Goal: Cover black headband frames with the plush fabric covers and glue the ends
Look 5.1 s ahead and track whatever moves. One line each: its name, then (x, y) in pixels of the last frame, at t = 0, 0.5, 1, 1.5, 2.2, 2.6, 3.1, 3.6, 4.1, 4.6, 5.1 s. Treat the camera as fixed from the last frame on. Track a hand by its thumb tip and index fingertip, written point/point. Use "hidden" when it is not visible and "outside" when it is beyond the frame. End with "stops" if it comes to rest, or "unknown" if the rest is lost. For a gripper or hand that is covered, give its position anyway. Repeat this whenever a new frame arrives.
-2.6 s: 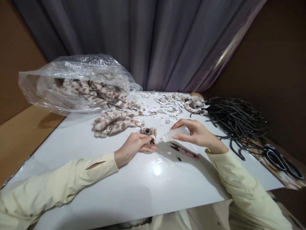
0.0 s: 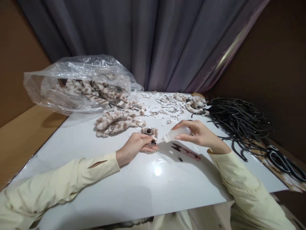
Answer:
small translucent glue bottle: (177, 134) (176, 133) (177, 134) (177, 133) (208, 105) (216, 107) (214, 111) (212, 115) stops
pink thread snips: (186, 151) (186, 151) (186, 151) (186, 151) (186, 151) (186, 151) (186, 151) (186, 151) (185, 148) (164, 161) (163, 156)
left hand: (157, 136)/(157, 142) (155, 136)/(157, 143) (154, 136)/(157, 142) (154, 136)/(157, 142) (156, 135)/(157, 143) (158, 136)/(158, 144) (161, 139)/(160, 145) (162, 139)/(160, 145) (160, 138)/(159, 144) stops
right hand: (175, 137)/(173, 132) (175, 136)/(173, 132) (175, 136)/(173, 132) (176, 136)/(173, 132) (219, 104)/(206, 105) (210, 106)/(204, 108) unknown

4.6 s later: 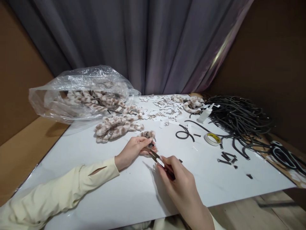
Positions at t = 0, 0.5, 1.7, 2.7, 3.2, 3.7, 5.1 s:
pink thread snips: (160, 162) (159, 158) (160, 158) (163, 154) stops
right hand: (160, 166)/(161, 168) (159, 160)/(158, 163) (159, 157)/(162, 168) (161, 154)/(162, 162) (161, 154)/(162, 162) (161, 154)/(161, 161) (164, 154)/(164, 163)

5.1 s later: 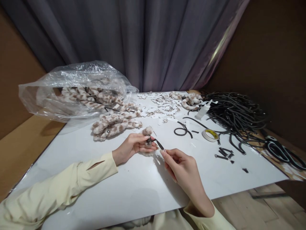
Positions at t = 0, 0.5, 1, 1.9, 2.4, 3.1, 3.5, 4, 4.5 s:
pink thread snips: (164, 149) (160, 152) (158, 154) (157, 151) (154, 147) (162, 143) (162, 146) stops
left hand: (150, 138)/(155, 140) (153, 139)/(155, 143) (154, 138)/(155, 143) (152, 135)/(153, 142) stops
right hand: (163, 151)/(163, 160) (161, 156)/(161, 162) (159, 158)/(156, 159) (156, 152)/(157, 158) (154, 150)/(151, 146) (160, 145)/(163, 149) (160, 146)/(163, 151) stops

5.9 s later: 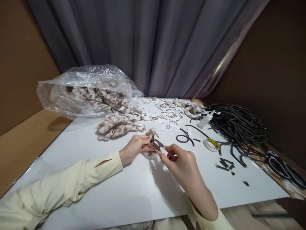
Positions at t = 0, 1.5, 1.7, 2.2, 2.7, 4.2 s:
pink thread snips: (163, 149) (154, 145) (154, 144) (159, 146) (159, 146) (161, 147)
plush-covered headband: (151, 141) (146, 134) (146, 134) (147, 138) stops
left hand: (156, 135)/(158, 142) (150, 133)/(154, 136) stops
right hand: (163, 151)/(167, 156) (154, 147)/(152, 151) (153, 146)/(154, 149) (156, 146)/(161, 152) (156, 146)/(161, 151) (159, 147)/(163, 154)

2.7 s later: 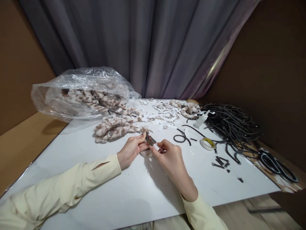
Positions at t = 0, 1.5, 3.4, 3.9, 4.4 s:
pink thread snips: (156, 146) (159, 148) (190, 152) (196, 151) (187, 152)
plush-covered headband: (145, 138) (146, 140) (180, 103) hidden hidden
left hand: (148, 133)/(152, 136) (147, 133)/(152, 135) (191, 98)/(189, 99) unknown
right hand: (153, 146)/(158, 151) (156, 147)/(160, 154) (183, 153)/(181, 156) (186, 153)/(184, 157) (181, 151)/(180, 156)

